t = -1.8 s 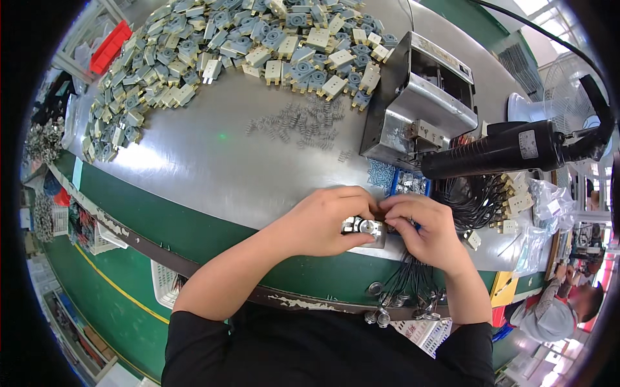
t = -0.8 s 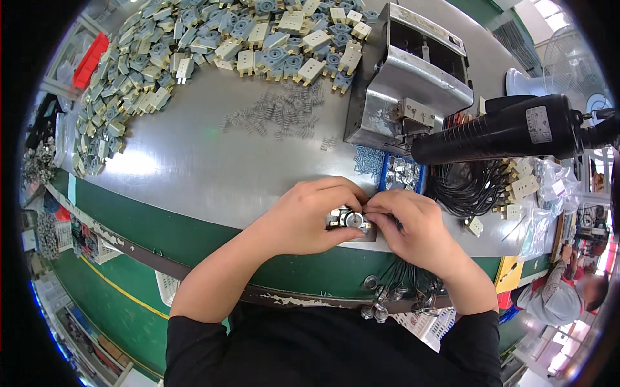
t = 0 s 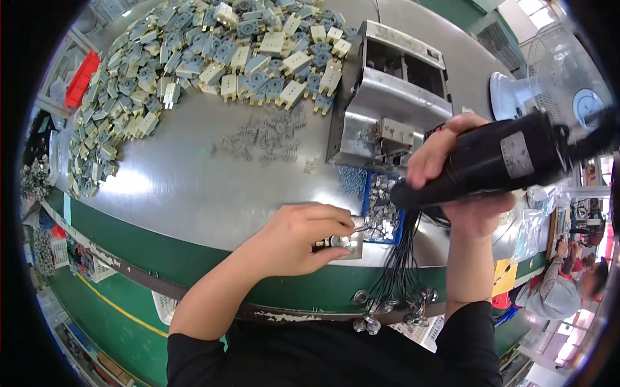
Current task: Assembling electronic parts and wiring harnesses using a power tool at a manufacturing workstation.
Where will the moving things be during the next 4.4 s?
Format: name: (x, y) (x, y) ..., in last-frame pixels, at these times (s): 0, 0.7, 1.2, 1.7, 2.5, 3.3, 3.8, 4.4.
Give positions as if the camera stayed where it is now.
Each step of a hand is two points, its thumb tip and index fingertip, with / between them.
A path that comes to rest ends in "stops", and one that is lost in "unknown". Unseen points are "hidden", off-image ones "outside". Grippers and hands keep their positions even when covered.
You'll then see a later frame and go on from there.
black electric screwdriver: (489, 163) (499, 113) (494, 142) (472, 245) (443, 274) (499, 122) (494, 125) (509, 114)
right hand: (522, 205)/(436, 103) (564, 147)/(481, 54) (571, 185)/(472, 64) (511, 322)/(464, 149) (457, 355)/(415, 232) (565, 161)/(493, 66) (556, 165)/(478, 66) (572, 159)/(498, 62)

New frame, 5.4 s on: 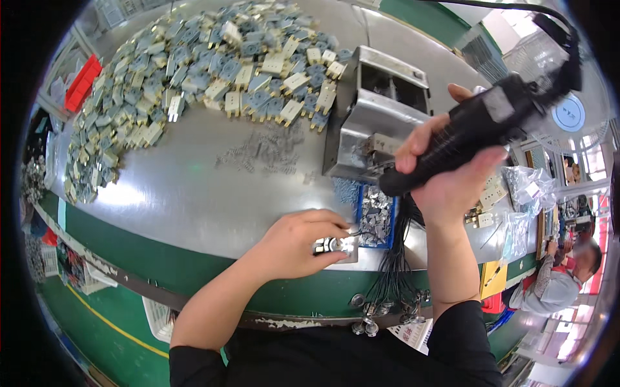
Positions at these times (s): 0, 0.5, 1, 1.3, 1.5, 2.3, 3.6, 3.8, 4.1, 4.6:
black electric screwdriver: (465, 134) (445, 193) (433, 224) (418, 231) (421, 233) (427, 138) stops
thermostat switch with black lead: (333, 245) (337, 242) (337, 241) (344, 238) (349, 238) (341, 258) (496, 196) (488, 219) stops
left hand: (340, 256)/(341, 237) (346, 255)/(339, 238) (344, 255)/(341, 239) (344, 254)/(348, 234) (347, 256)/(351, 236) (344, 268)/(345, 256) (373, 320)/(371, 301) (371, 331)/(369, 309) (362, 328)/(362, 312) (362, 320)/(361, 308)
right hand: (515, 159)/(444, 81) (479, 245)/(388, 125) (436, 284)/(376, 170) (430, 303)/(384, 194) (433, 303)/(385, 194) (428, 227)/(436, 157) (493, 191)/(501, 186) (483, 204)/(494, 196) (407, 249)/(406, 242) (403, 243)/(404, 234)

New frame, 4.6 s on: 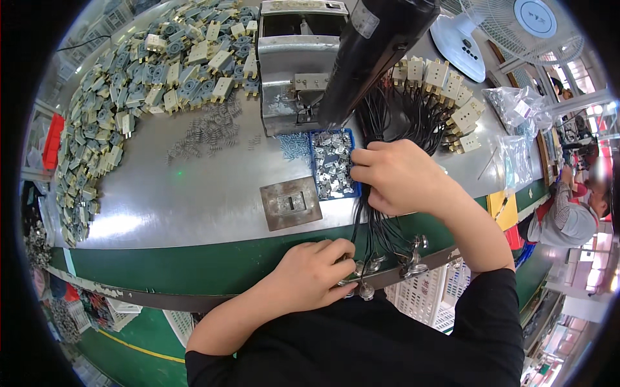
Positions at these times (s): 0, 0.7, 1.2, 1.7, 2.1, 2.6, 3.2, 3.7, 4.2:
thermostat switch with black lead: (469, 143) (469, 143) (469, 143) (469, 143) (469, 143) (469, 143) (469, 143) (488, 168) (486, 153)
black lead with round metal cap: (346, 271) (350, 279) (365, 281) (365, 279) (386, 282) (348, 274) (334, 271) (325, 266) (302, 251)
left hand: (352, 285)/(346, 271) (352, 284)/(358, 263) (366, 301)/(374, 271) (370, 291)/(378, 277) (392, 287)/(394, 263) (335, 272)/(357, 248) (332, 277)/(340, 267) (338, 277)/(341, 268) (325, 254)/(317, 236)
right hand: (375, 189)/(373, 179) (383, 218)/(387, 194) (372, 216)/(383, 191) (371, 215)/(380, 190) (367, 214)/(378, 190) (377, 222)/(387, 189) (399, 103)/(406, 91) (436, 155)/(435, 149) (398, 193)/(382, 163)

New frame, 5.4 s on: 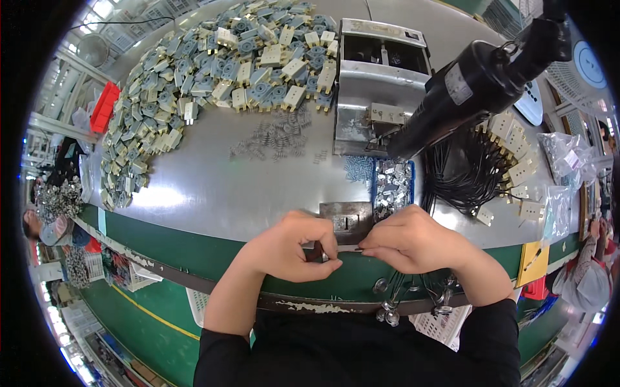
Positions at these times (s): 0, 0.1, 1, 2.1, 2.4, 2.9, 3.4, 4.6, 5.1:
black lead with round metal cap: (320, 252) (321, 247) (370, 250) (363, 233) (358, 212) (363, 203) (424, 196) (416, 170) (434, 180)
gray and cream switch body: hidden hidden hidden hidden hidden hidden (168, 141) (229, 204) (349, 224)
left hand: (334, 264)/(322, 256) (336, 263)/(323, 255) (367, 260)/(380, 244) (354, 233)/(376, 225) (362, 215)/(363, 203) (346, 208)/(354, 195) (182, 151)/(172, 140) (243, 227)/(225, 170) (344, 237)/(351, 223)
right hand: (371, 252)/(367, 247) (369, 250)/(365, 244) (389, 250)/(390, 241) (387, 225)/(371, 211) (389, 231)/(365, 202) (393, 228)/(375, 196) (407, 218)/(410, 206) (404, 201)/(398, 194) (409, 211)/(403, 208)

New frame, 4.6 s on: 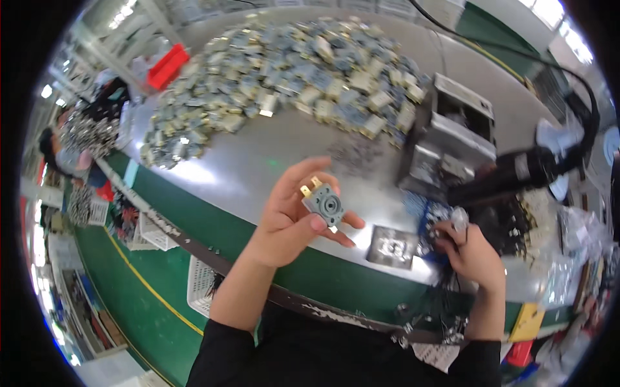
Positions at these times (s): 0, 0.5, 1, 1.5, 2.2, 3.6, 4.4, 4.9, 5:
black lead with round metal cap: (459, 219) (472, 231) (465, 256) (454, 234) (415, 245) (399, 251) stops
gray and cream switch body: (324, 203) (396, 250) (395, 249) (395, 249) (391, 248) stops
small coil spring: hidden hidden (384, 186) (392, 219) hidden hidden hidden hidden hidden
left hand: (328, 228)/(331, 173) (388, 260)/(399, 250) (384, 198)/(384, 183) (386, 215)/(398, 208) (394, 259)/(396, 246) (393, 262)/(403, 245) (396, 261)/(403, 242) (398, 264)/(398, 244) (397, 264)/(396, 244)
right hand: (443, 242)/(440, 235) (446, 252)/(442, 248) (449, 263)/(439, 259) (469, 259)/(445, 258) (431, 262)/(429, 249) (417, 258)/(413, 251) (424, 243)/(420, 234) (415, 256)/(411, 244) (415, 252)/(412, 233)

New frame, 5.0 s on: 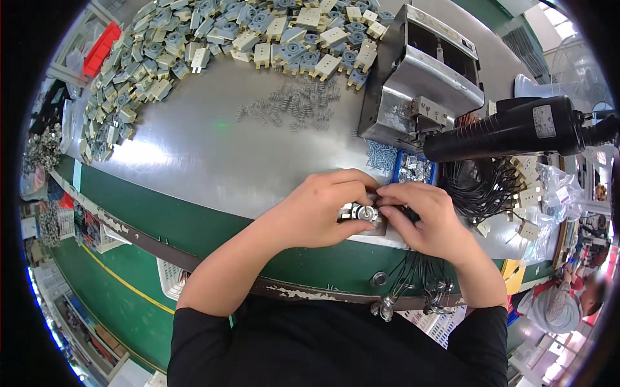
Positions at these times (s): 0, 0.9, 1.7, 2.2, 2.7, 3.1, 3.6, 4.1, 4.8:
black electric screwdriver: (506, 131) (506, 131) (532, 104) (525, 103) (519, 177) (498, 204) (496, 227) (484, 235) (466, 255)
left hand: (367, 229)/(364, 207) (365, 228)/(376, 208) stops
right hand: (387, 214)/(382, 193) (534, 170)/(526, 112) (584, 143)/(519, 54) (576, 144)/(506, 55) (577, 233)/(479, 88) (547, 278)/(481, 118) (523, 308)/(474, 145) (502, 332)/(462, 169) (440, 312)/(454, 193)

